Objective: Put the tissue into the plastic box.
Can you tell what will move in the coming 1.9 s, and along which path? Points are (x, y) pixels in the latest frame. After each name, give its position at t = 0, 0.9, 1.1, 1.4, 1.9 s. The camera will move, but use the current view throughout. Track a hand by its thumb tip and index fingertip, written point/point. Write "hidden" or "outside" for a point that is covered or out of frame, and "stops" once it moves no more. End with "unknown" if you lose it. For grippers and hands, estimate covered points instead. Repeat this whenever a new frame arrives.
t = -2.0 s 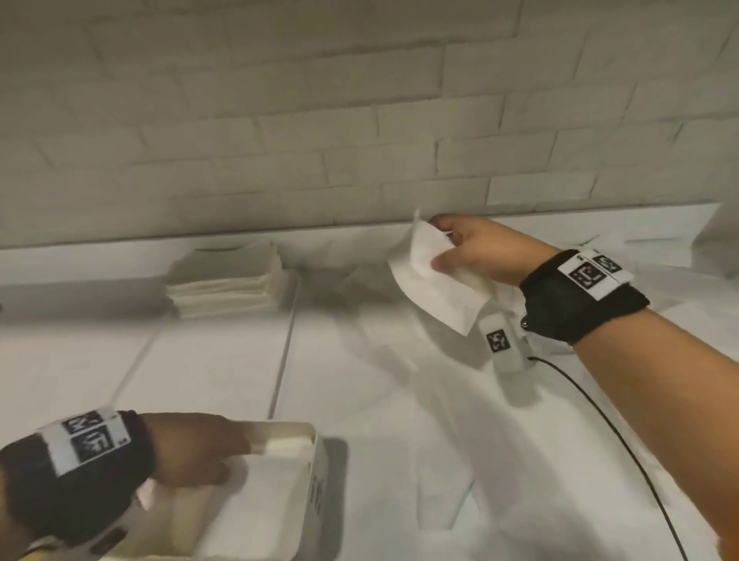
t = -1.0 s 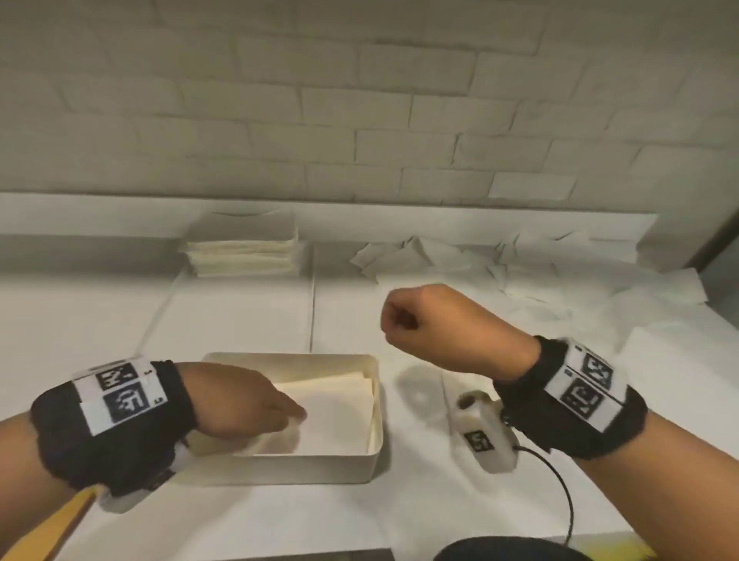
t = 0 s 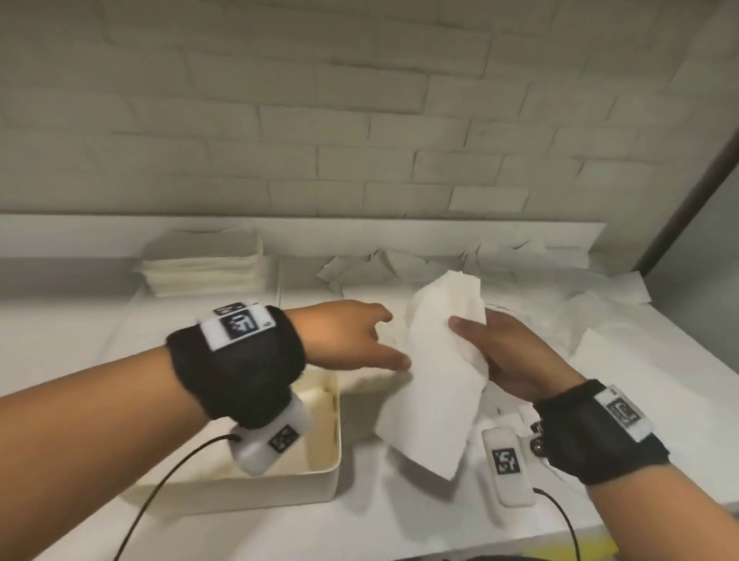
white tissue sheet: (436, 372) (314, 288) (270, 416) (281, 436) (286, 450)
white tissue sheet: hidden (378, 358) (378, 358) (384, 336) (304, 374)
left hand: (409, 361)/(394, 322) (298, 275)/(303, 264) (255, 381)/(263, 382) (262, 398)/(265, 396) (299, 360)/(306, 353)
right hand: (451, 320)/(440, 317) (385, 350)/(404, 334) (367, 373)/(393, 352) (396, 320)/(396, 319) (383, 295)/(378, 271)

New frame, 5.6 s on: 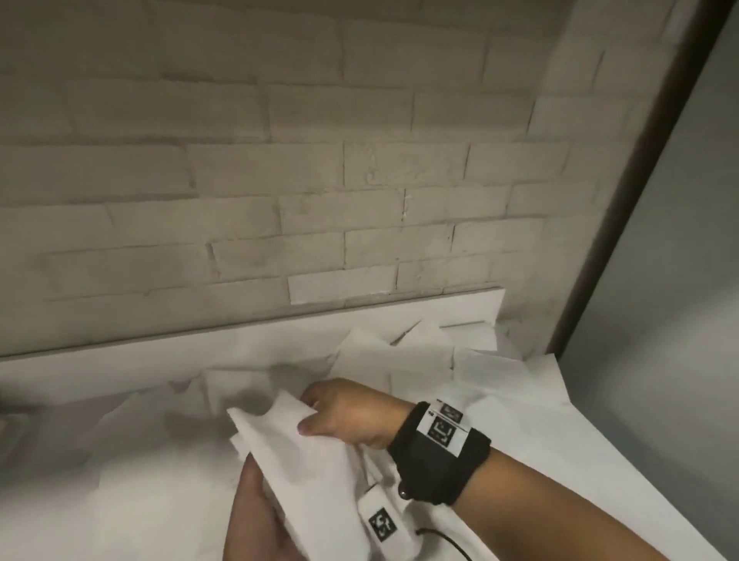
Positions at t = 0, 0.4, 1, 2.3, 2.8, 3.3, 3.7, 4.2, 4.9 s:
bunch of white tissues: (306, 480) (388, 469) (368, 469) (299, 518) (202, 514) (189, 543) (259, 511) (313, 443) (329, 522)
right hand: (297, 432)/(297, 420) (383, 404)/(388, 388) (492, 374)/(494, 375) (323, 402)/(314, 393) (220, 418)/(222, 362) (174, 404)/(174, 375) (244, 490)/(255, 437) (329, 466)/(333, 415) (384, 516)/(370, 505)

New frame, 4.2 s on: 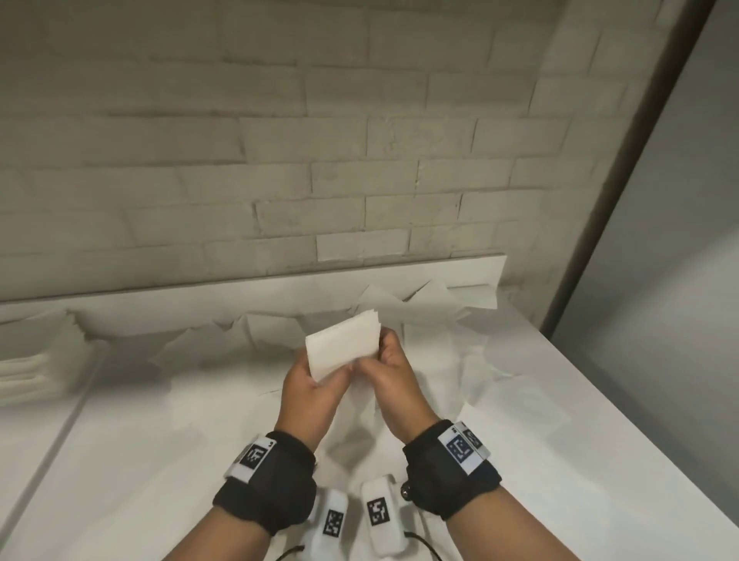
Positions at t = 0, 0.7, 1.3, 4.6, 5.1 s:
bunch of white tissues: (343, 347) (355, 401) (352, 414) (271, 469) outside
left hand: (354, 368)/(348, 344) (313, 394)/(304, 350) (298, 423)/(290, 389) (261, 456)/(288, 457) unknown
right hand: (355, 365)/(357, 332) (396, 400)/(385, 393) (401, 403)/(417, 366) (287, 493)/(288, 467) (396, 467)/(402, 472)

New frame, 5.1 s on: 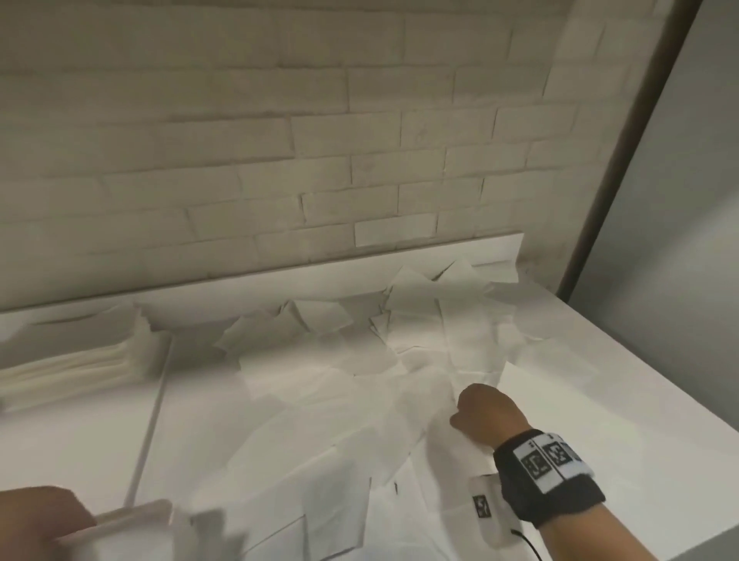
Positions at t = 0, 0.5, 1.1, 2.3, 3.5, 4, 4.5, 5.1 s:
bunch of white tissues: (252, 496) outside hidden hidden hidden hidden hidden hidden
white tissue sheet: (450, 463) (408, 373) outside outside outside outside outside outside
right hand: (459, 414)/(466, 417) (428, 358)/(438, 360) (112, 503)/(114, 493) (39, 554)/(58, 557) (39, 548)/(56, 550) (33, 543)/(50, 552) (79, 499)/(65, 504) outside

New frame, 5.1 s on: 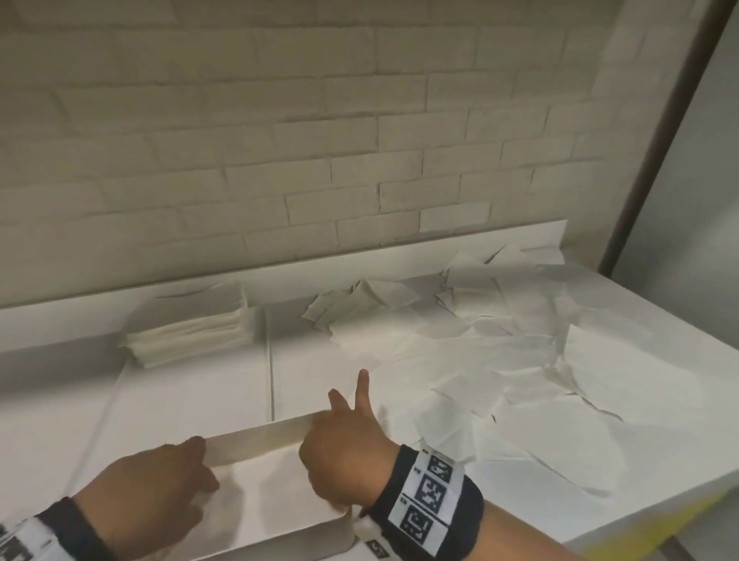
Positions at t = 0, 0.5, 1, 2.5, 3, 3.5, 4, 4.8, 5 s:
white tissue sheet: (266, 495) (289, 488) (289, 488) (289, 488) hidden hidden hidden hidden hidden
white tissue sheet: (445, 428) (445, 428) (448, 391) (345, 397) (271, 464) (267, 469) (271, 499) (275, 506) (273, 513)
left hand: (227, 493)/(246, 463) (334, 442)/(321, 459) (435, 362)/(436, 359) (289, 384)/(276, 344) (213, 429)/(197, 415) (185, 423)/(200, 429) (175, 485)/(215, 482) (207, 501)/(222, 485) unknown
right hand: (331, 458)/(339, 475) (470, 403)/(460, 380) (476, 334)/(473, 345) (340, 360)/(336, 354) (304, 396)/(305, 397) (294, 405)/(289, 384) (305, 430)/(283, 452) (340, 484)/(333, 477) unknown

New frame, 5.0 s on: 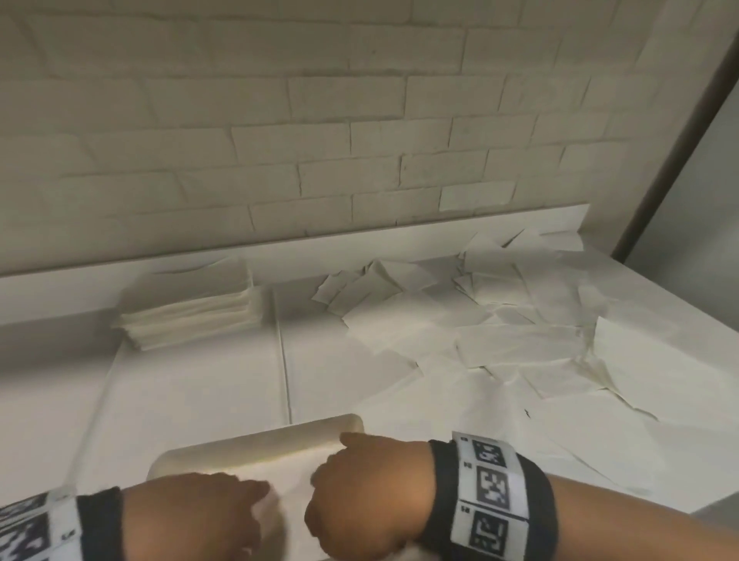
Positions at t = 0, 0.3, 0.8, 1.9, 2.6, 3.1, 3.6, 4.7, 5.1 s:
bunch of white tissues: hidden hidden hidden hidden hidden hidden (415, 391) (389, 311) (374, 318)

